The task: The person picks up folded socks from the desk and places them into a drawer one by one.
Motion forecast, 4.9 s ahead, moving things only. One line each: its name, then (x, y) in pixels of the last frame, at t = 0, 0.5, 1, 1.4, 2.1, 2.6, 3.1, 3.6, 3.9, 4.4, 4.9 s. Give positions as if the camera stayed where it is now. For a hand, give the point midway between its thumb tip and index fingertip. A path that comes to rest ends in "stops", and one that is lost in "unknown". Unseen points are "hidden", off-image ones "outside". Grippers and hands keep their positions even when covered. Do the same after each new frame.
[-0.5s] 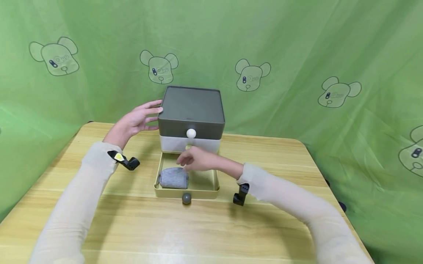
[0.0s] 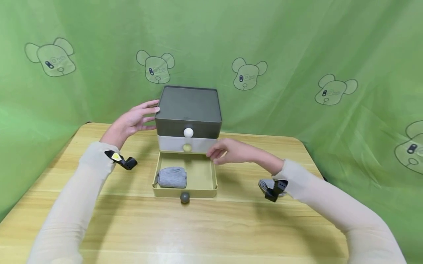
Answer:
folded gray sock: (272, 187) (272, 187) (272, 187) (274, 188) (272, 182) (251, 165) (219, 162) (203, 169) (200, 173) stops
right hand: (222, 160) (261, 164) (280, 179) (280, 186) (277, 181) (257, 163) (226, 160) (211, 167) (208, 170) stops

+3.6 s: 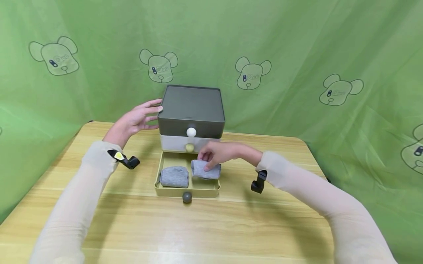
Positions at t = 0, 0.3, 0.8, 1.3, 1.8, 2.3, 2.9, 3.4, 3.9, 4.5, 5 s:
folded gray sock: (174, 177) (174, 177) (174, 177) (174, 177) (174, 177) (174, 177) (174, 177) (174, 177) (174, 177) (174, 170) (175, 162)
folded gray sock: (206, 169) (203, 173) (203, 175) (203, 176) (202, 176) (202, 175) (202, 175) (202, 175) (202, 175) (202, 169) (202, 161)
yellow drawer with dark knob: (188, 176) (188, 176) (188, 176) (188, 176) (188, 176) (188, 176) (188, 176) (188, 176) (188, 176) (188, 170) (188, 163)
right hand: (214, 167) (211, 170) (210, 171) (211, 172) (211, 171) (208, 168) (206, 186) (202, 204) (198, 200) (196, 193) (198, 182)

